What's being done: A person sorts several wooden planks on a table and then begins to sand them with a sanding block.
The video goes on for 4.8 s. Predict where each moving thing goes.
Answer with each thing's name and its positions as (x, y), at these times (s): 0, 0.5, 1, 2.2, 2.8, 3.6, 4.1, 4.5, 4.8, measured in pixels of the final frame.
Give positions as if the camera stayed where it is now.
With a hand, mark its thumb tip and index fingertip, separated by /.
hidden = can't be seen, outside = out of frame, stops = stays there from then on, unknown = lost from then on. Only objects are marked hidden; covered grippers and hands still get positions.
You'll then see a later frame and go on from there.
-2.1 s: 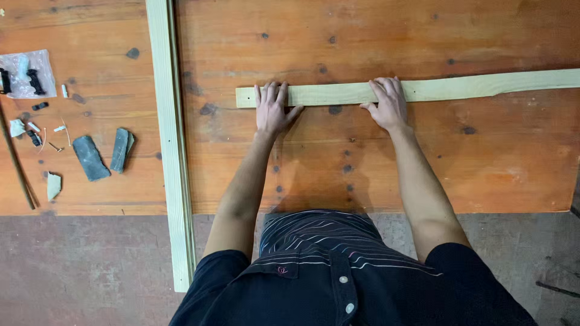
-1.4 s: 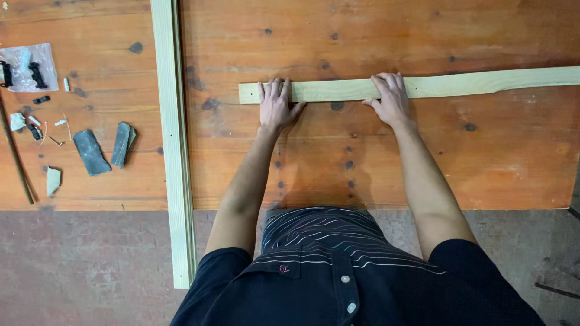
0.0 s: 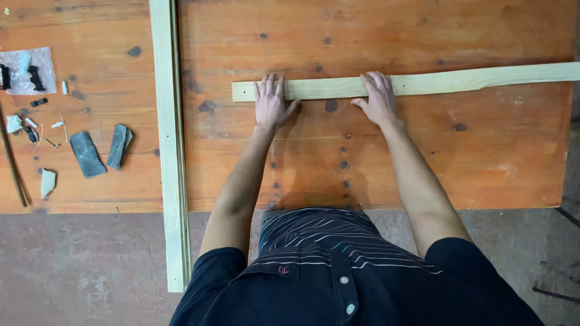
pale wooden plank with striped grain: (169, 136) (169, 136) (169, 136) (183, 117) (185, 116) (276, 88) (407, 124) (419, 142) (402, 129)
left hand: (297, 103)/(282, 77) (311, 155)/(300, 135) (291, 189)/(278, 176) (179, 251)/(151, 260) (181, 252)/(160, 256) (181, 209)/(156, 203) (281, 164)/(263, 146) (304, 165)/(290, 146) (291, 148)/(278, 128)
right hand: (351, 102)/(361, 75) (347, 150)/(359, 122) (335, 182)/(342, 155) (185, 197)/(145, 191) (183, 184)/(158, 181) (232, 158)/(213, 138) (350, 159)/(356, 133) (368, 165)/(376, 144) (354, 149)/(361, 127)

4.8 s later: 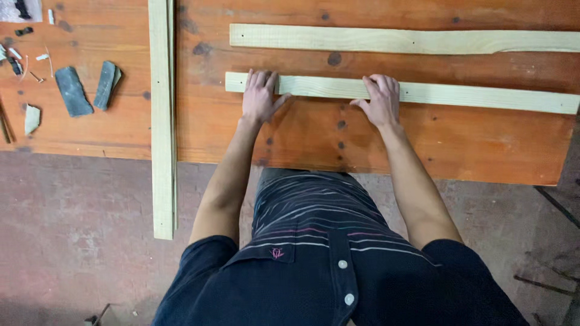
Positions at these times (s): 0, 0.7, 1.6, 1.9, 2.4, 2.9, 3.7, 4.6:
pale wooden plank with striped grain: (406, 92) (406, 81) (406, 78) (402, 73) stops
darker tan wooden plank: (160, 81) (160, 81) (160, 81) (160, 81) (160, 81) (160, 81) (171, 76) (183, 64)
left hand: (288, 97)/(276, 73) (287, 84)/(274, 60) (288, 82)/(272, 54) (289, 102)/(277, 80) (281, 134)/(273, 121) (220, 148)/(208, 140) (167, 194)/(144, 191) (163, 189)/(136, 183)
right hand: (353, 103)/(364, 78) (350, 88)/(359, 63) (349, 91)/(364, 66) (331, 113)/(343, 95) (315, 138)/(322, 111) (266, 146)/(264, 118) (174, 159)/(144, 144) (174, 140)/(143, 131)

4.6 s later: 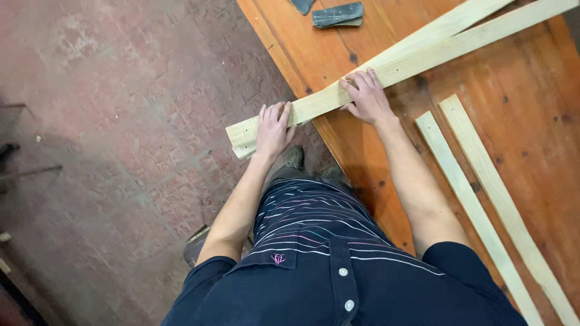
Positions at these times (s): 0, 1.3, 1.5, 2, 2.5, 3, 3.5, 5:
darker tan wooden plank: (396, 70) (456, 259) (459, 256) (463, 254) (463, 254) (463, 253) (468, 255) (463, 243)
narrow pale wooden plank: (399, 50) (399, 50) (399, 50) (399, 50) (399, 50) (399, 50) (399, 50) (385, 68)
left hand: (295, 129)/(290, 105) (409, 191)/(431, 183) (412, 192)/(434, 182) (418, 191)/(439, 179) (419, 189)/(441, 178) (421, 190)/(441, 178) (423, 191)/(444, 178) (296, 149)/(279, 116)
right hand: (344, 110)/(340, 81) (433, 231)/(459, 226) (434, 228)/(462, 223) (439, 225)/(466, 220) (439, 222)/(467, 219) (439, 222)/(468, 219) (444, 223)/(469, 220) (351, 115)/(354, 79)

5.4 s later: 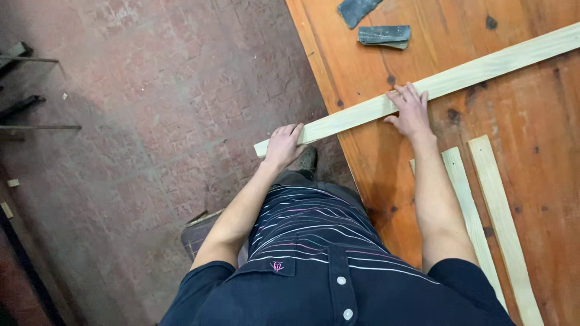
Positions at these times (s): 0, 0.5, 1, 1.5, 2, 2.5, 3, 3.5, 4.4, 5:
narrow pale wooden plank: (426, 90) (428, 89) (473, 114) (518, 223) (501, 324) outside outside outside (424, 249) (424, 249)
left hand: (305, 149)/(302, 126) (306, 144)/(303, 123) (329, 145)/(325, 119) (374, 158)/(382, 136) (404, 205)/(424, 188) (402, 226)/(421, 214) (407, 227)/(426, 216) (409, 228)/(428, 216) (409, 202)/(419, 189) (337, 150)/(333, 133)
right hand: (386, 122)/(386, 94) (389, 118)/(387, 93) (418, 133)/(426, 107) (447, 202)/(471, 188) (443, 273)/(471, 270) (431, 290)/(456, 291) (430, 287)/(454, 289) (430, 288)/(454, 291) (443, 257)/(466, 262) (399, 177)/(426, 160)

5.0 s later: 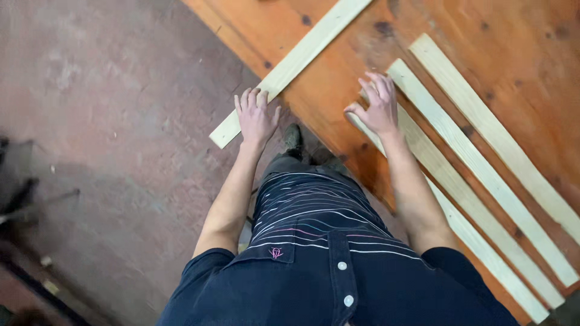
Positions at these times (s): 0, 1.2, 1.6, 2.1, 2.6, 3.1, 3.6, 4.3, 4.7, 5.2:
wooden plank with a round knot: (333, 23) (342, 19) (350, 19) (402, 54) (453, 138) (456, 228) (439, 243) (438, 239) (439, 239) (408, 211)
left hand: (278, 109)/(267, 94) (253, 119)/(232, 105) (250, 115)/(229, 99) (261, 99)/(249, 77) (316, 93)/(320, 63) (358, 153)/(371, 131) (354, 172)/(370, 152) (355, 170)/(371, 151) (359, 175)/(375, 154) (374, 178)/(381, 165)
right hand: (342, 109)/(359, 81) (298, 73)/(294, 45) (296, 71)/(297, 43) (323, 81)/(338, 56) (388, 122)/(412, 105) (411, 197)/(436, 194) (402, 214)/(425, 212) stops

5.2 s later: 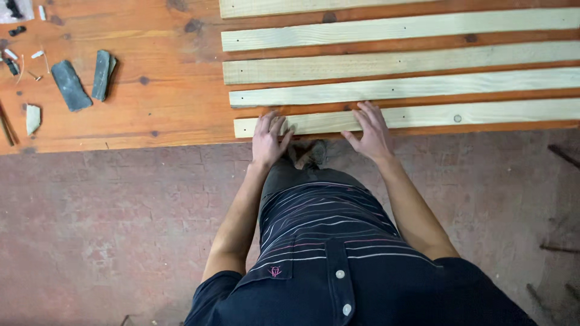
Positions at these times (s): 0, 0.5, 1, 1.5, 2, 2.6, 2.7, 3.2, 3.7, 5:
folded dark gray sanding block: (103, 75) (103, 75) (103, 75) (103, 75) (103, 75) (108, 78) (108, 78) (102, 79) (182, 61) (321, 123)
left hand: (292, 132)/(285, 118) (274, 126)/(265, 111) (207, 128)/(192, 117) (152, 145)/(127, 138) (156, 147)/(129, 140) (164, 146)/(134, 137) (165, 146)/(135, 137) (162, 148)/(135, 138) (185, 136)/(162, 119) (252, 134)/(242, 118)
right hand: (341, 132)/(352, 111) (328, 124)/(339, 101) (251, 115)/(252, 88) (180, 121)/(167, 99) (132, 116)/(113, 105) (114, 95)/(100, 93) (111, 91)/(101, 93) (100, 95)/(93, 93) (175, 75)/(171, 69) (304, 128)/(304, 123)

